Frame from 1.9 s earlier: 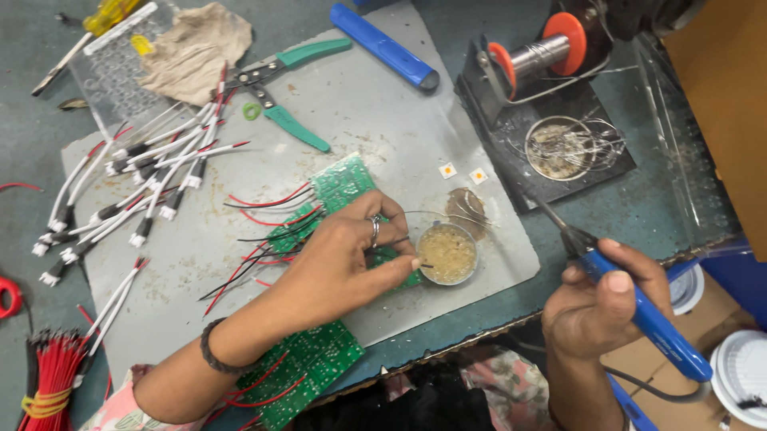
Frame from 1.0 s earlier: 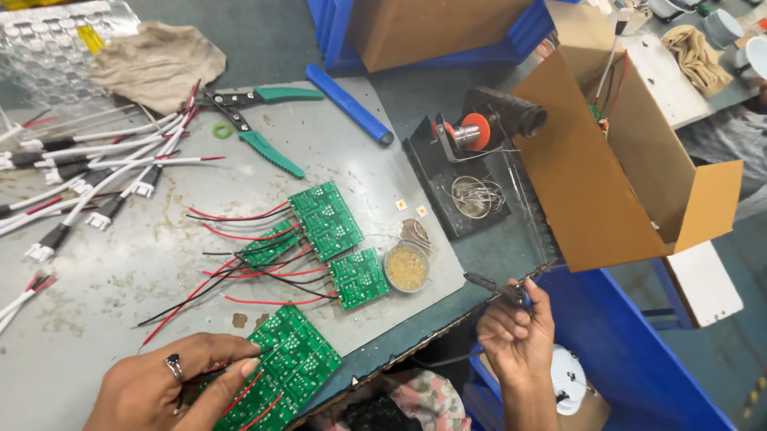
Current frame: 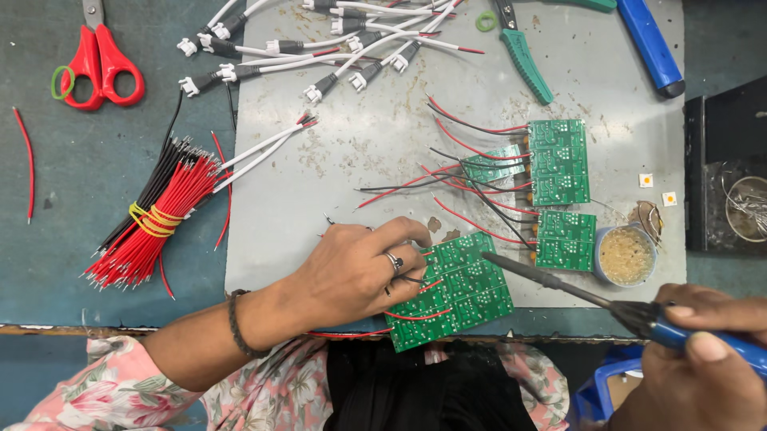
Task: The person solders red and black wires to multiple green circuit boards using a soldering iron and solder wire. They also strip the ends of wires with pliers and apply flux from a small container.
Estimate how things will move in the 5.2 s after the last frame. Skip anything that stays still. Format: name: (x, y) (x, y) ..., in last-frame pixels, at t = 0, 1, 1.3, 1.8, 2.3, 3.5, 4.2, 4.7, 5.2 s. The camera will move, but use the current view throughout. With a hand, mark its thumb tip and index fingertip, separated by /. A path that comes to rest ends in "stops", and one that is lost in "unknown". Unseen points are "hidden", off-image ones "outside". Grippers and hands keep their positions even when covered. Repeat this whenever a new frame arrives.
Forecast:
blue soldering iron: (647, 321) (596, 307) (596, 311) (592, 304) (593, 309) (632, 304) outside outside outside
short black wire: (405, 278) (410, 277) (412, 276) (414, 274) hidden hidden (397, 263) (399, 265) (408, 264)
left hand: (420, 280)/(410, 268) (418, 277)/(405, 269) (417, 277)/(406, 266) (415, 274)/(406, 263) (416, 278)/(412, 258) (416, 273)/(413, 259) (411, 260)/(405, 249) (412, 262)/(406, 251) (418, 260)/(414, 251)
right hand: (693, 342)/(689, 332) (606, 327)/(608, 290) (614, 322)/(610, 294) (605, 315)/(608, 290) (616, 320)/(612, 294) (690, 314)/(676, 293) outside outside outside

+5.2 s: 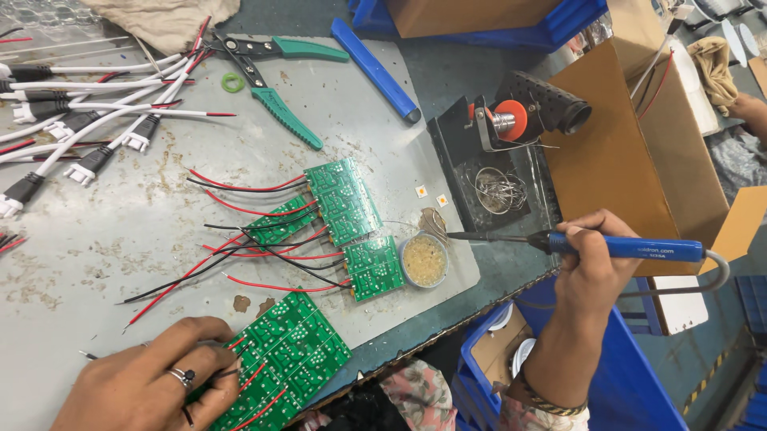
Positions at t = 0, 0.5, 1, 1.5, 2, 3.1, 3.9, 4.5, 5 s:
blue soldering iron: (575, 243) (550, 244) (498, 273) (461, 299) (438, 324) (404, 341) (404, 340) (388, 354) (399, 344)
short black wire: (222, 375) (191, 383) (145, 396) (74, 416) stops
short black wire: hidden (194, 352) (203, 377) (212, 400) (221, 423) hidden hidden hidden hidden
left hand: (229, 368)/(217, 363) (204, 361)/(213, 339) (224, 410)/(230, 378) (237, 421)/(227, 408) (229, 419)/(219, 419) (231, 420)/(214, 411) (228, 421)/(204, 415) (220, 419)/(192, 428) (218, 413)/(199, 411)
right hand: (581, 231)/(575, 230) (566, 265)/(557, 271) (512, 290)/(513, 296) (505, 298)/(487, 302) (470, 326)/(456, 306) (423, 340)/(412, 323) (421, 334)/(410, 321) (402, 351)/(394, 337) (418, 341)/(407, 325)

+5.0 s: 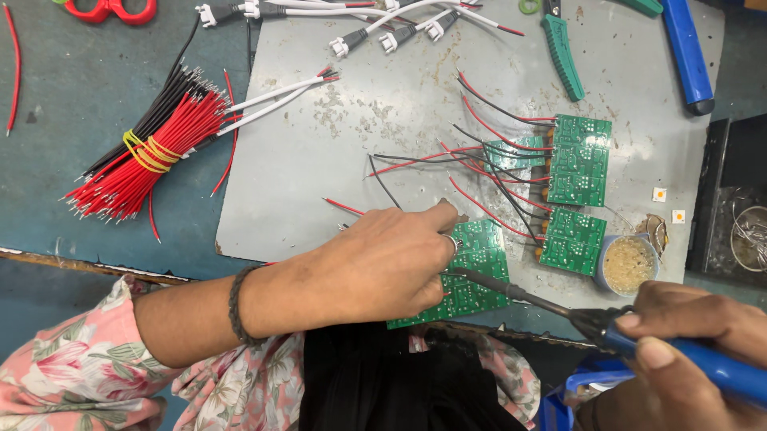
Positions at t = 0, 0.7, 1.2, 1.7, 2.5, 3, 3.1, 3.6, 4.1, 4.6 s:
blue soldering iron: (614, 332) (627, 331) outside outside outside outside outside outside (732, 340) (685, 357)
large green circuit board panel: (443, 273) (443, 273) (443, 273) (443, 273) (443, 273) (443, 273) (443, 273) (443, 273) (443, 273) (449, 256)
left hand: (425, 280)/(412, 269) (428, 279)/(416, 266) (440, 276)/(428, 262) (423, 279)/(407, 263) (429, 280)/(415, 265) (433, 279)/(417, 266) (433, 280)/(417, 267) (461, 279)/(457, 261) (452, 268)/(466, 253) (456, 300)/(463, 280)
right hand: (644, 343)/(636, 320) (670, 347)/(660, 324) outside outside outside outside outside outside (753, 379)/(751, 376) (727, 384)/(714, 378)

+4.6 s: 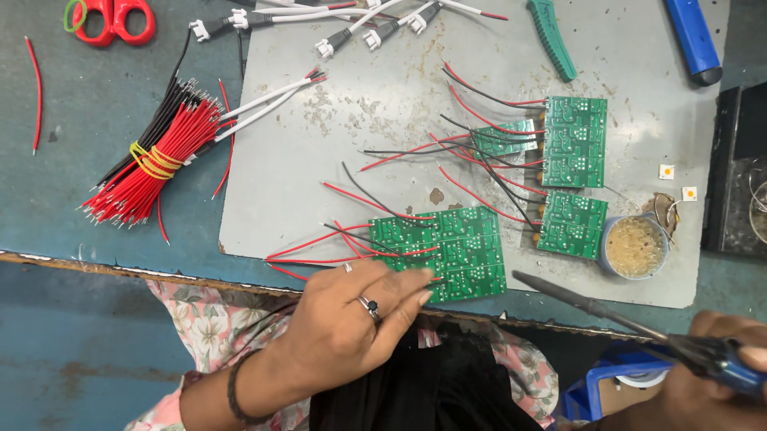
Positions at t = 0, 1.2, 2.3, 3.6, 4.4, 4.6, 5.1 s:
blue soldering iron: (695, 353) (611, 348) (598, 338) stops
left hand: (424, 296)/(425, 276) (418, 296)/(408, 296) (411, 300)/(404, 290) stops
right hand: (741, 381)/(728, 375) (640, 364)/(637, 346) (629, 341)/(616, 319) (626, 349)/(619, 326) (622, 348)/(615, 320) (617, 357)/(611, 324) (620, 355)/(620, 322)

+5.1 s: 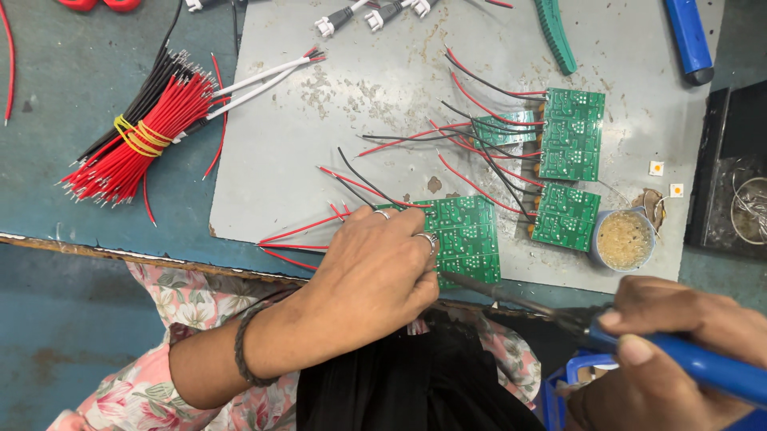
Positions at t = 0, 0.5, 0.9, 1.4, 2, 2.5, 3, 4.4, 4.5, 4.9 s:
blue soldering iron: (605, 329) (614, 330) (617, 327) (625, 322) (602, 318) (596, 314) (613, 318) (609, 322) (609, 322) (616, 323)
left hand: (425, 275)/(409, 273) (427, 276)/(410, 274) (428, 277)/(409, 273) (434, 281)/(428, 255) (423, 271)/(429, 234) stops
right hand: (631, 344)/(632, 312) (636, 349)/(630, 315) (641, 343)/(636, 313) (657, 338)/(650, 314) (625, 332)/(623, 304) (624, 332)/(624, 302) (644, 335)/(634, 305) (640, 343)/(634, 318) (639, 343)/(634, 320) (650, 345)/(642, 319)

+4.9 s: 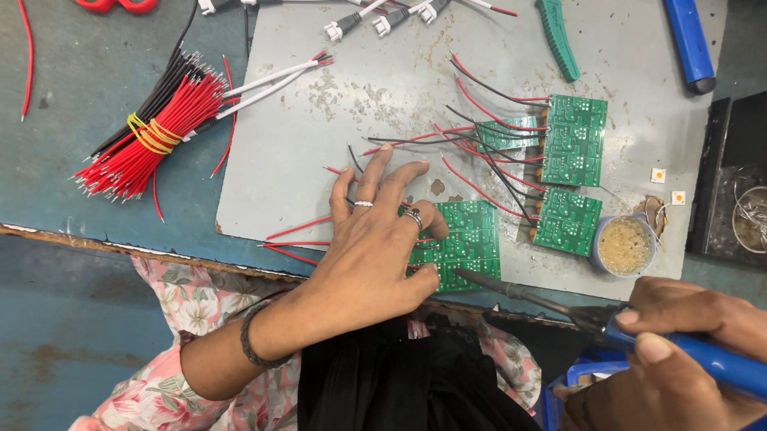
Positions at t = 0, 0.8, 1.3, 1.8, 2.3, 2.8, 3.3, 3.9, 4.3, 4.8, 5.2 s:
blue soldering iron: (617, 326) (660, 316) (590, 264) (515, 249) (434, 222) (432, 225) (514, 189) (502, 160) (539, 153) (535, 153) (526, 159)
large green circuit board panel: (436, 248) (436, 248) (436, 248) (447, 256) (446, 258) (448, 262) (454, 263) (438, 259) (446, 251) stops
short black wire: (363, 213) (363, 213) (363, 213) (363, 213) (399, 206) (426, 200) (449, 196) (428, 182) hidden hidden hidden
short black wire: hidden hidden (364, 265) (364, 265) (365, 262) (367, 257) (464, 220) (450, 204) stops
left hand: (423, 273)/(429, 237) (425, 269)/(429, 219) (337, 269)/(334, 251) (322, 281)/(322, 277) (356, 293)/(358, 266) (387, 297)/(369, 267) (394, 309)/(370, 271) (422, 305)/(408, 235) (431, 237)/(428, 215) (418, 227)/(401, 205) (273, 241)/(278, 224)
right hand: (651, 347)/(643, 322) (702, 332)/(681, 313) (586, 317)/(612, 277) (468, 292)/(505, 272) (387, 268)/(406, 253) (406, 270)/(409, 257) (441, 233)/(488, 219) (427, 230)/(485, 189) (445, 219)/(526, 181) (430, 223)/(516, 170) (416, 237)/(504, 176)

